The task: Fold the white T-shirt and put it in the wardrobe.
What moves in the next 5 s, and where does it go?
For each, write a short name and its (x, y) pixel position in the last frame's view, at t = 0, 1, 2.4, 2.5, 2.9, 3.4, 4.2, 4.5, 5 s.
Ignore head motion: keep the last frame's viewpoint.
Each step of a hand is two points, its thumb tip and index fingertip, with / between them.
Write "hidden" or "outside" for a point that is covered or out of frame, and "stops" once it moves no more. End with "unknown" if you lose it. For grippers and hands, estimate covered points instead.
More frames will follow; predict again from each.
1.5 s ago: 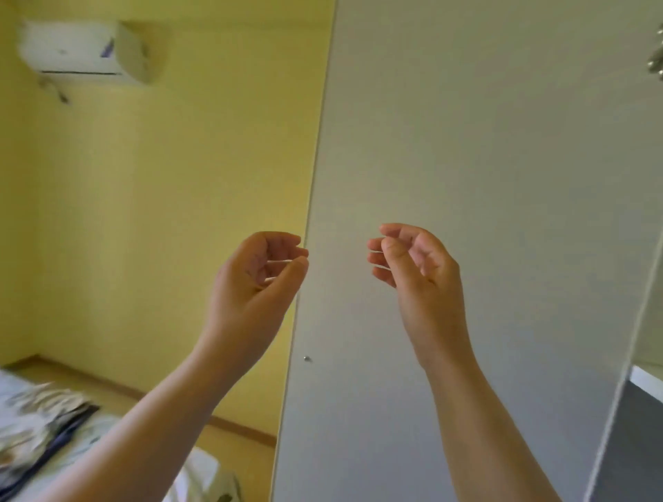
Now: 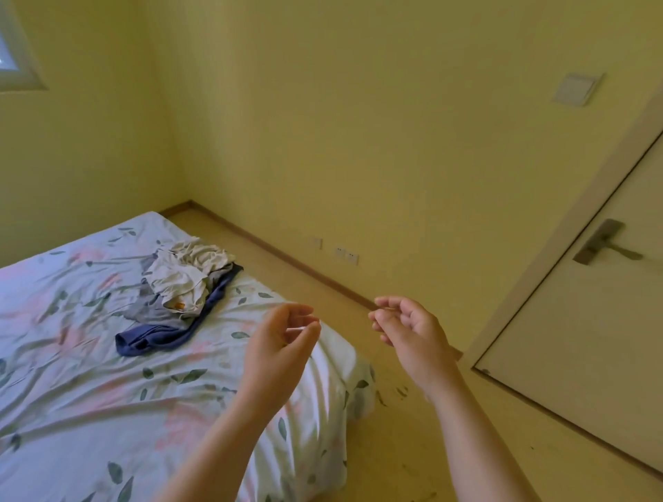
left hand: (313, 325)/(315, 310) (402, 216)/(403, 208) (363, 157)/(362, 153) (356, 157)/(354, 155) (310, 164)/(308, 162) (260, 165)/(258, 164) (191, 172)/(188, 170) (174, 179)/(172, 178) (165, 195)/(164, 195)
right hand: (379, 309)/(374, 301) (435, 216)/(433, 212) (373, 150)/(370, 150) (365, 151)/(360, 151) (318, 156)/(314, 155) (266, 155)/(262, 156) (191, 160)/(188, 163) (174, 166)/(171, 169) (145, 185)/(143, 189)

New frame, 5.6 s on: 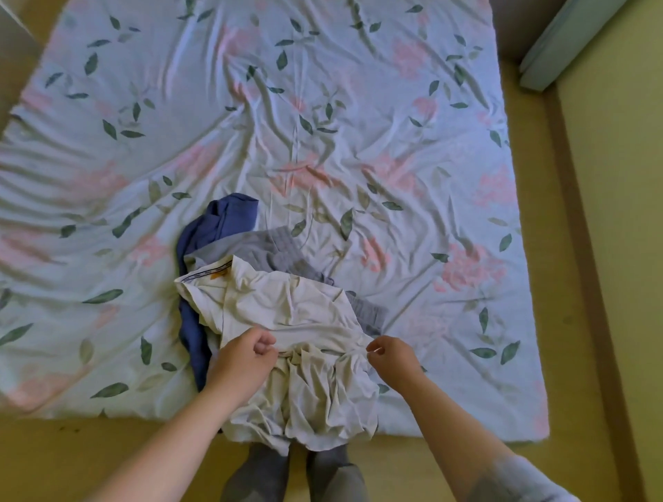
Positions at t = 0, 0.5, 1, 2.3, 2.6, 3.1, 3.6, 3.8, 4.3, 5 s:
white T-shirt: (295, 347) (296, 346) (306, 345) (357, 274) (355, 349) (351, 211) (441, 244) (470, 221) (444, 232) (346, 192)
left hand: (273, 344)/(275, 341) (276, 346)/(278, 344) (287, 358)/(290, 354) (321, 154)/(323, 200) (349, 16)/(344, 121) unknown
right hand: (372, 351)/(367, 349) (352, 367)/(362, 369) (378, 340)/(375, 349) outside (590, 97)/(577, 65) (504, 233)/(491, 256) unknown

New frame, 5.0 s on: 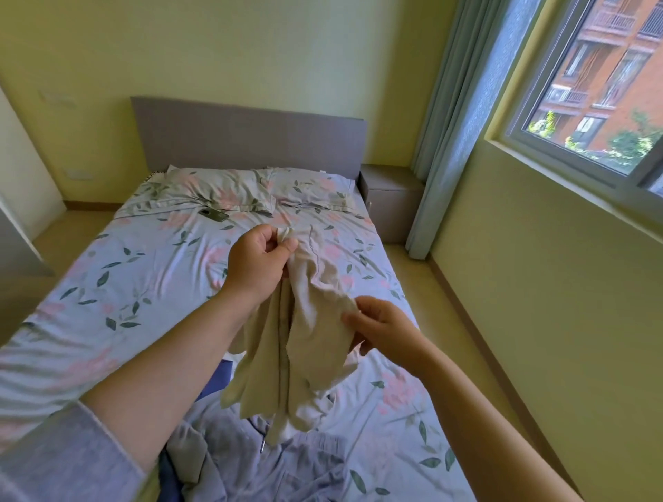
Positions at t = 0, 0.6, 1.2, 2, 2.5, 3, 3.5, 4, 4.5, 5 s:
white T-shirt: (298, 331) (331, 322) (316, 358) (320, 333) (326, 320) (353, 375) (353, 371) (341, 380) (342, 376) (336, 362)
left hand: (289, 239)/(285, 253) (332, 369)/(321, 328) (330, 252)/(330, 280) (302, 199)/(320, 213) (272, 199)/(283, 219) (345, 277)/(346, 263) (362, 265)/(357, 263) (340, 298)/(342, 288) (328, 256)/(326, 258) (292, 244)/(295, 247)
right hand: (344, 314)/(344, 328) (365, 186)/(353, 190) (401, 230)/(391, 227) (325, 304)/(330, 293) (391, 246)/(397, 265) (366, 244)/(364, 269) (371, 245)/(361, 267) (362, 288)/(359, 283) (359, 313)/(359, 293) (389, 295)/(397, 307)

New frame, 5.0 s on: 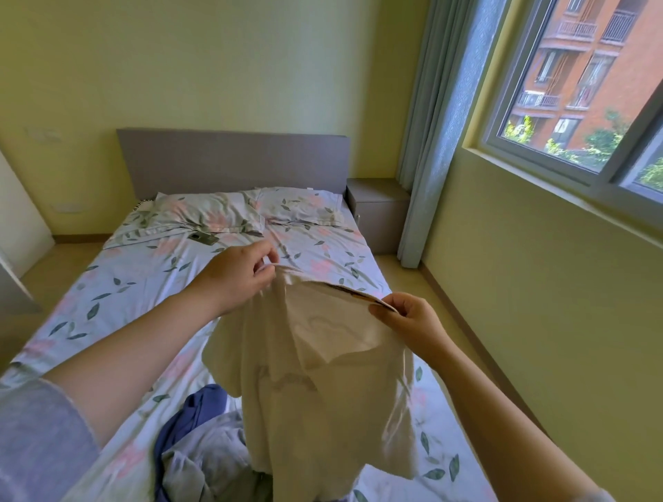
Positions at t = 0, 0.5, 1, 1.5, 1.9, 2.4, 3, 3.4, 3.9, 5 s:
white T-shirt: (321, 378) (325, 362) (301, 356) (306, 366) (376, 416) outside outside (400, 441) (369, 418) (346, 417)
left hand: (271, 265)/(274, 267) (322, 232)/(327, 245) (314, 218)/(322, 228) (274, 228)/(286, 238) (259, 288)/(266, 297) (260, 401)/(271, 400) (315, 380)/(301, 403) (320, 373)/(316, 380) (317, 352)/(310, 358) (284, 421)/(281, 426)
right hand: (370, 307)/(379, 318) (380, 314)/(384, 337) (345, 375)/(353, 344) (390, 357)/(400, 373) (495, 298)/(503, 319) outside (561, 389)/(564, 404) (452, 351)/(464, 367) (413, 349)/(417, 358) (298, 397)/(306, 394)

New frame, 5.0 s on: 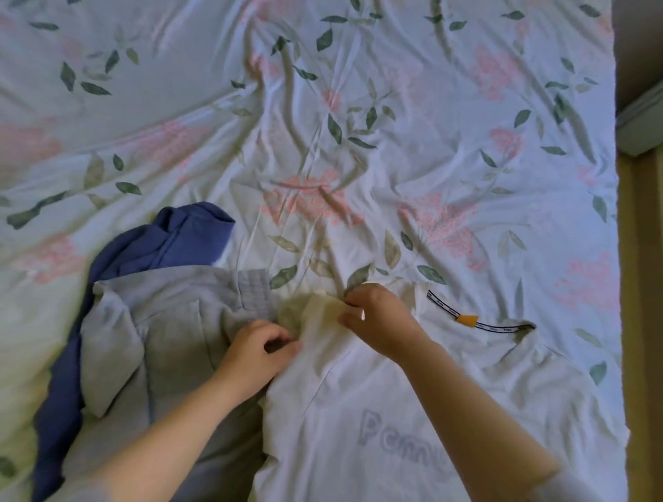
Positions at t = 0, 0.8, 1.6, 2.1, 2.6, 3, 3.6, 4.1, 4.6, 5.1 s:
white T-shirt: (425, 419) (415, 441) (357, 422) (395, 410) (413, 414) (413, 447) (408, 453) (413, 449) stops
left hand: (301, 341)/(294, 345) (320, 369)/(307, 345) (218, 359)/(206, 373) (224, 393)/(216, 396) (232, 358)/(235, 345) (327, 372)/(323, 327) (318, 440)/(315, 419) (327, 446)/(320, 456) (459, 423)/(462, 431) (615, 440)/(603, 397)
right hand: (345, 314)/(362, 320) (373, 323)/(381, 309) (226, 267)/(218, 267) (298, 302)/(298, 290) (320, 360)/(314, 350) (414, 384)/(408, 373) (413, 382)/(424, 370) (425, 384)/(439, 371) (587, 457)/(576, 440) (617, 486)/(605, 472)

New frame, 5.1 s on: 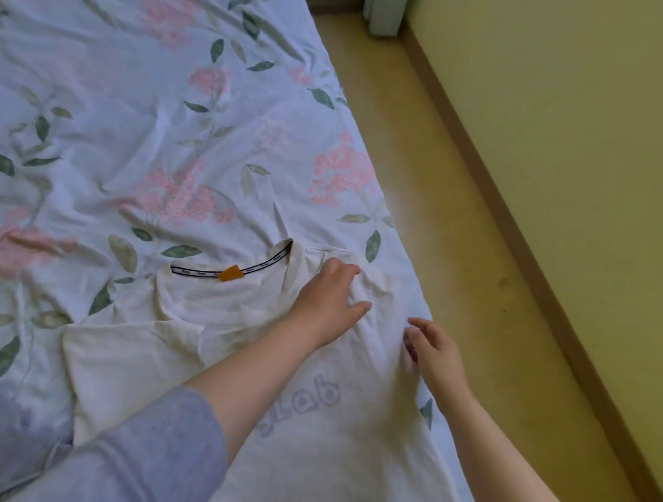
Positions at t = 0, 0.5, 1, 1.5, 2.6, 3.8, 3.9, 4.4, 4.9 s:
white T-shirt: (295, 398) (297, 400) (294, 399) (305, 409) (324, 405) (334, 437) (317, 451) (267, 457) (278, 440)
left hand: (370, 299)/(359, 267) (374, 299)/(362, 295) (361, 294)/(352, 294) (411, 288)/(380, 281) (437, 299)/(412, 270) (418, 272)/(435, 258) (383, 297)/(404, 291) (275, 379)/(258, 368) (338, 311)/(318, 293)
right hand: (411, 329)/(403, 323) (419, 345)/(410, 364) (452, 341)/(455, 346) (443, 352)/(446, 362) (455, 361)/(452, 364) (484, 407)/(494, 410) (466, 430)/(473, 435) (386, 450)/(375, 435) (422, 394)/(426, 387)

